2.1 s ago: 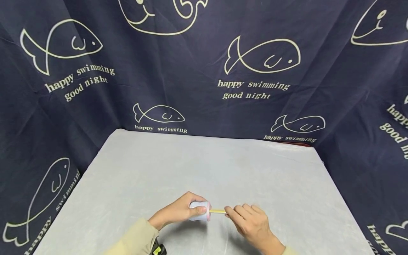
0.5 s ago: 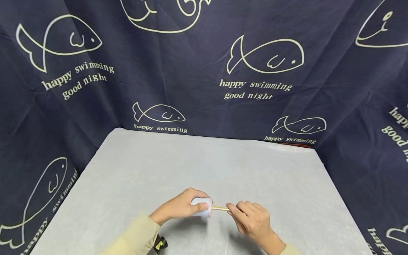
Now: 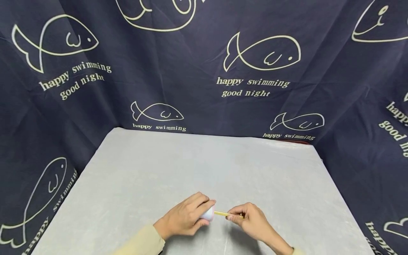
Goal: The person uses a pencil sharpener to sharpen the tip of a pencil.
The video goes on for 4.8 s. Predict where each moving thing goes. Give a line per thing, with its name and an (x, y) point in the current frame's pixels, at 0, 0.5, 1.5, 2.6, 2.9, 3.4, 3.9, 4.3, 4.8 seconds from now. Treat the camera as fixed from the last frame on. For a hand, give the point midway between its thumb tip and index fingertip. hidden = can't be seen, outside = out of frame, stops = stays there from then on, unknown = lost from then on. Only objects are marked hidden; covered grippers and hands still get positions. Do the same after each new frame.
pale blue and pink pencil sharpener: (207, 213) (204, 204) (204, 217) (201, 205) (204, 216) (207, 214) (201, 204) (199, 207) (204, 215)
yellow pencil: (225, 214) (224, 205) (223, 219) (223, 207) (223, 216) (226, 214) (223, 205) (222, 208) (221, 217)
left hand: (218, 212) (214, 204) (216, 217) (214, 205) (215, 216) (215, 213) (213, 204) (214, 208) (216, 215)
right hand: (229, 218) (232, 207) (230, 227) (234, 210) (228, 225) (230, 218) (232, 208) (231, 209) (228, 221)

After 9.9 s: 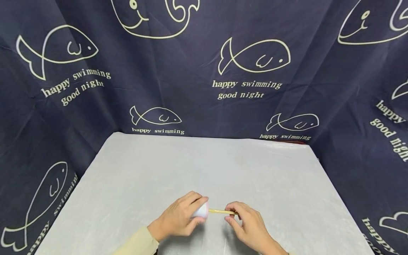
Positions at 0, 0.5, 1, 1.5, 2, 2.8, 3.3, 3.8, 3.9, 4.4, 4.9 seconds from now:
pale blue and pink pencil sharpener: (200, 211) (196, 215) (202, 218) (196, 207) (193, 213) (201, 224) (199, 214) (198, 209) (199, 212) (201, 219) (200, 211)
yellow pencil: (221, 211) (219, 216) (221, 216) (216, 208) (216, 212) (218, 224) (220, 213) (221, 211) (223, 213) (220, 218) (224, 210)
left hand: (213, 209) (211, 213) (210, 218) (205, 207) (207, 211) (211, 223) (211, 214) (211, 210) (211, 213) (211, 220) (211, 211)
right hand: (227, 215) (229, 216) (223, 220) (221, 214) (226, 212) (225, 229) (227, 217) (234, 211) (235, 213) (229, 223) (230, 212)

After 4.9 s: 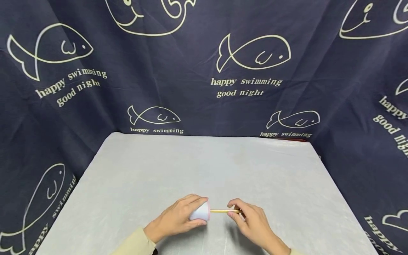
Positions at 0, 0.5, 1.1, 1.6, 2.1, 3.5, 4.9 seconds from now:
pale blue and pink pencil sharpener: (200, 212) (195, 208) (200, 220) (198, 209) (193, 209) (197, 206) (204, 228)
yellow pencil: (224, 211) (218, 208) (220, 221) (219, 209) (216, 212) (219, 207) (219, 227)
left hand: (211, 212) (208, 212) (212, 219) (209, 209) (205, 215) (209, 208) (214, 226)
right hand: (230, 213) (231, 209) (228, 226) (227, 214) (226, 212) (226, 208) (226, 229)

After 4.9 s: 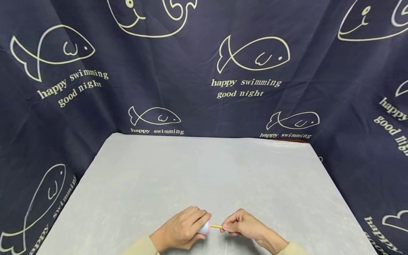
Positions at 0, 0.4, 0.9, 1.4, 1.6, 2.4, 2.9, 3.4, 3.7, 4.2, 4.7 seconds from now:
pale blue and pink pencil sharpener: (204, 227) (196, 206) (197, 214) (201, 232) (204, 232) (195, 214) (198, 221) (203, 230) (198, 216) stops
yellow pencil: (219, 227) (218, 206) (218, 214) (219, 229) (219, 231) (218, 216) (219, 222) (222, 230) (221, 216) (218, 218) (219, 218)
left hand: (214, 225) (209, 208) (211, 216) (213, 232) (212, 231) (209, 216) (212, 224) (214, 230) (211, 217) (209, 219) (211, 221)
right hand: (226, 229) (225, 208) (224, 216) (226, 235) (226, 235) (227, 217) (224, 226) (228, 235) (230, 218) (230, 218) (226, 225)

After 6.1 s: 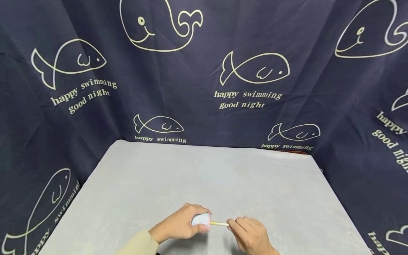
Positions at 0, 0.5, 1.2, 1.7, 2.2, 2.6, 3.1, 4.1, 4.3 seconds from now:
pale blue and pink pencil sharpener: (201, 222) (207, 229) (201, 217) (202, 222) (207, 239) (203, 226) (198, 216) (205, 213) (199, 205)
yellow pencil: (222, 224) (224, 229) (222, 217) (222, 223) (222, 237) (223, 226) (219, 218) (224, 212) (220, 205)
left hand: (215, 223) (218, 230) (214, 218) (216, 225) (215, 238) (214, 226) (213, 219) (214, 211) (212, 206)
right hand: (232, 226) (232, 235) (230, 221) (228, 226) (230, 240) (227, 230) (229, 219) (227, 215) (232, 208)

